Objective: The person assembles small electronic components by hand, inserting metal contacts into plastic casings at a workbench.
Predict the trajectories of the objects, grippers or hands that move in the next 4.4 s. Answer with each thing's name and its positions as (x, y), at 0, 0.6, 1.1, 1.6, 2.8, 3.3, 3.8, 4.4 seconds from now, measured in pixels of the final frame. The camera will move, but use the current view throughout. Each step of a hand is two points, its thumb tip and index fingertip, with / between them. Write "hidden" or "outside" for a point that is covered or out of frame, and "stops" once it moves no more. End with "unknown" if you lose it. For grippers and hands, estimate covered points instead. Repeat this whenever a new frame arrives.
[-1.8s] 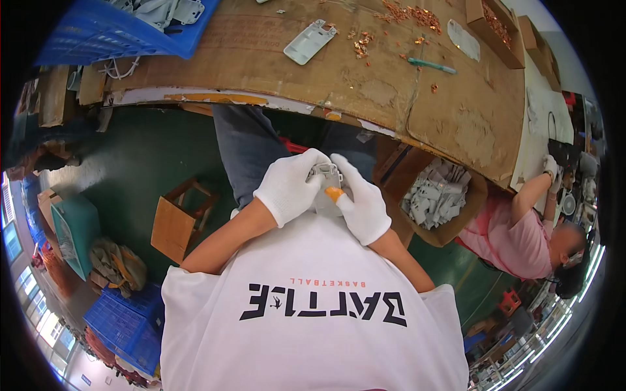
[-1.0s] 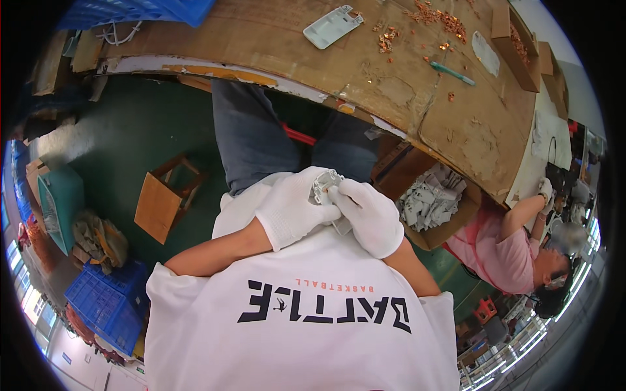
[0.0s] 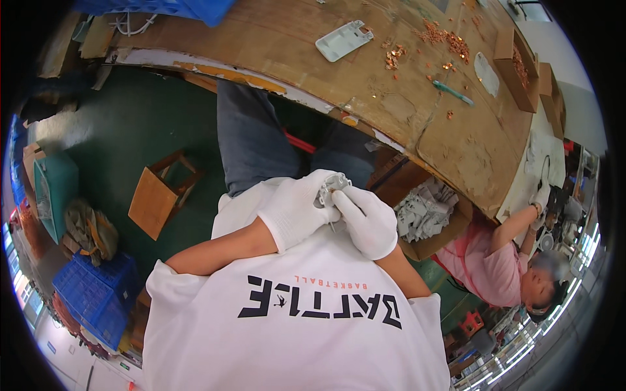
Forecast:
grey plastic casing: (333, 194) (332, 188) (388, 103) (513, 134) (524, 134) stops
grey plastic casing: hidden outside outside outside outside outside (348, 39) (374, 55)
left hand: (339, 211)/(336, 183) (337, 203)/(335, 175) (385, 121)/(374, 87) unknown
right hand: (341, 217)/(334, 196) (339, 200)/(337, 189) (372, 145)/(389, 107) (504, 135)/(512, 140) (426, 57)/(426, 55) (426, 61)/(422, 56) (428, 68)/(429, 67) (398, 57)/(399, 44)

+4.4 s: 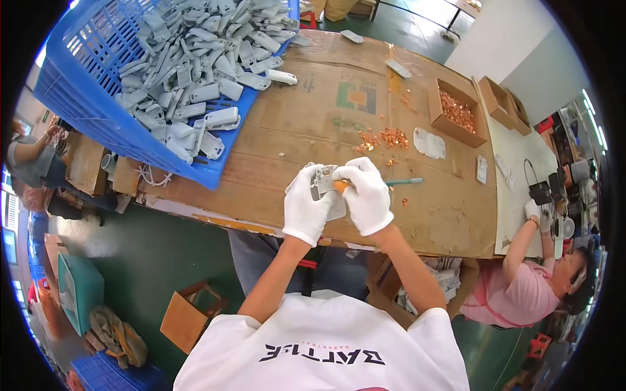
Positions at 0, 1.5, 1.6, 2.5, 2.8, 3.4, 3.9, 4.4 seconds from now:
grey plastic casing: (328, 190) hidden hidden (299, 246) (310, 252) (310, 237) (464, 171) (483, 193)
left hand: (329, 190)/(320, 170) (323, 289)/(322, 282) (322, 290)/(321, 282) (294, 243)/(298, 233) (310, 251)/(311, 232) (307, 246)/(309, 227) (225, 141)/(212, 121) (227, 125)/(219, 114)
right hand: (343, 185)/(339, 176) (329, 285)/(326, 279) (328, 285)/(324, 278) (314, 259)/(309, 236) (323, 269)/(324, 249) (315, 259)/(313, 235) (456, 180)/(469, 176) (418, 176)/(420, 165)

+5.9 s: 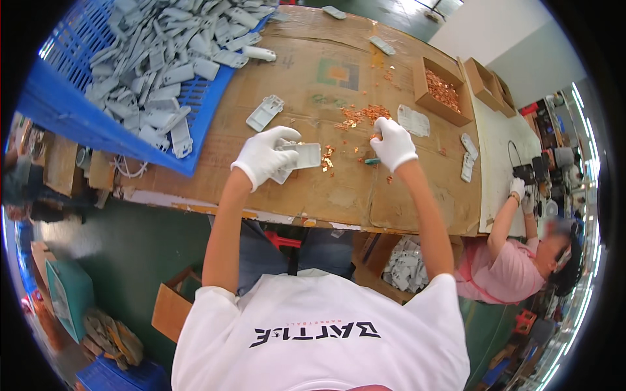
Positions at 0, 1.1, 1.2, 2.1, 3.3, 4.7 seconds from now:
grey plastic casing: (299, 156) (313, 182) (313, 185) (320, 230) (321, 275) (322, 262)
left hand: (297, 155)/(299, 142) (311, 190)/(310, 169) (312, 191)/(310, 170) (316, 239)/(309, 217) (316, 270)/(316, 264) (317, 268)/(314, 253)
right hand: (377, 138)/(379, 132) (317, 193)/(312, 180) (318, 191)/(312, 176) (321, 226)/(317, 216) (326, 278)/(323, 270) (327, 280)/(318, 263)

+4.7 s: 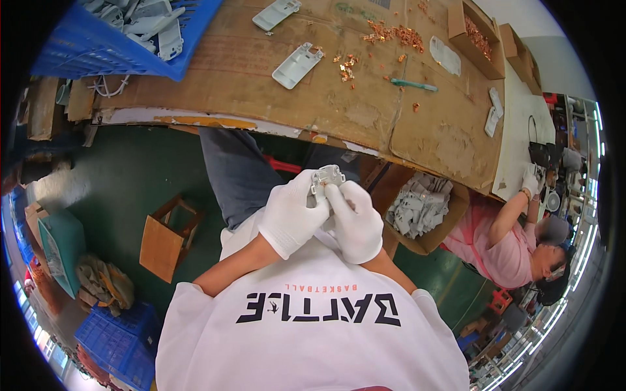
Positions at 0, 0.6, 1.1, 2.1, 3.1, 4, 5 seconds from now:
grey plastic casing: (326, 191) (329, 186) (323, 180) (497, 138) stops
grey plastic casing: (276, 13) (276, 13) (276, 13) (274, 9) (312, 164) (317, 191) (320, 193)
left hand: (326, 194)/(323, 177) (327, 192)/(328, 171) (327, 180)/(327, 161) (275, 20)/(264, 17) (313, 167)/(314, 136) (319, 198)/(314, 179) (310, 188)/(311, 180)
right hand: (334, 211)/(328, 188) (331, 206)/(324, 183) (334, 198)/(324, 173) (362, 86)/(351, 75) (371, 86)/(369, 86) (321, 192)/(321, 179) (316, 213)/(331, 168)

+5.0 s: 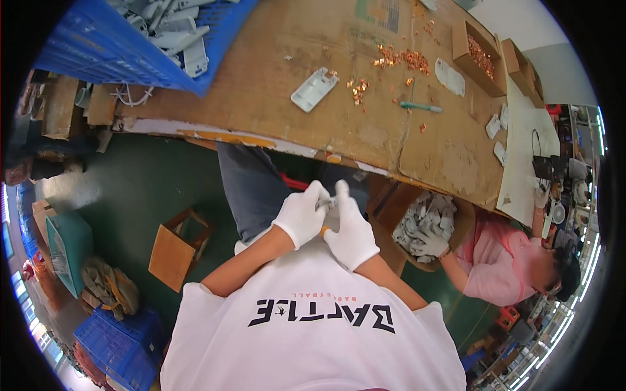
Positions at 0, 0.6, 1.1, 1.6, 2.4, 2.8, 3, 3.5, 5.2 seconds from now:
grey plastic casing: (331, 209) (489, 110) (490, 112) hidden hidden hidden hidden hidden hidden
grey plastic casing: (195, 56) (197, 56) (270, 80) (271, 74) (336, 180) (330, 234) (324, 233) (390, 145) (482, 134)
left hand: (321, 205)/(322, 198) (208, 60)/(202, 54) (263, 69)/(274, 53) (274, 73)/(272, 62) (334, 182)/(334, 156) (325, 230)/(324, 215) (316, 220)/(315, 213) (358, 131)/(360, 113) (345, 67)/(343, 53)
right hand: (327, 228)/(341, 186) (479, 116)/(493, 114) (397, 87)/(405, 86) (405, 88)/(407, 85) (342, 175)/(343, 163) (333, 228)/(330, 221) (329, 229)/(328, 220) (381, 159)/(413, 122) (367, 69)/(370, 59)

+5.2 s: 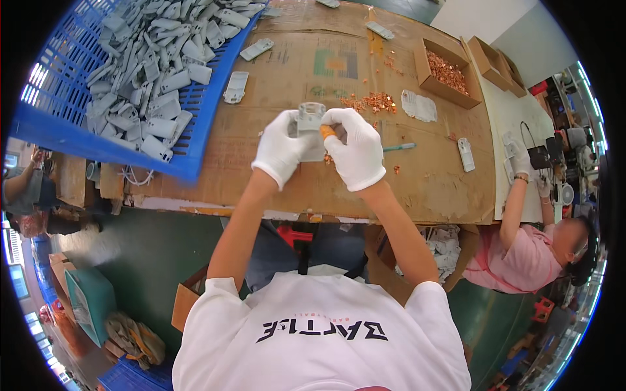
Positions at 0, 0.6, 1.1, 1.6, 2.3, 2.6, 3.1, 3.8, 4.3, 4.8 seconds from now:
grey plastic casing: (311, 130) (329, 242) (329, 271) (342, 170) (481, 128) (483, 150) stops
grey plastic casing: (236, 87) (236, 87) (236, 87) (236, 87) (236, 87) (237, 90) (252, 113) (320, 165) (334, 188) (345, 169)
left hand: (311, 133)/(307, 118) (328, 240)/(325, 220) (325, 261)/(322, 254) (333, 152)/(332, 144) (229, 84)/(216, 80) (252, 89)/(242, 85) (250, 115)/(259, 104) (325, 165)/(320, 141) (331, 178)/(331, 164) (345, 160)/(342, 152)
right hand: (327, 134)/(327, 124) (341, 230)/(336, 220) (340, 272)/(335, 263) (344, 158)/(345, 147) (479, 130)/(482, 129) (405, 126)/(403, 116) (379, 123)/(378, 118) (334, 158)/(331, 149) (346, 174)/(340, 164) (353, 170)/(351, 138)

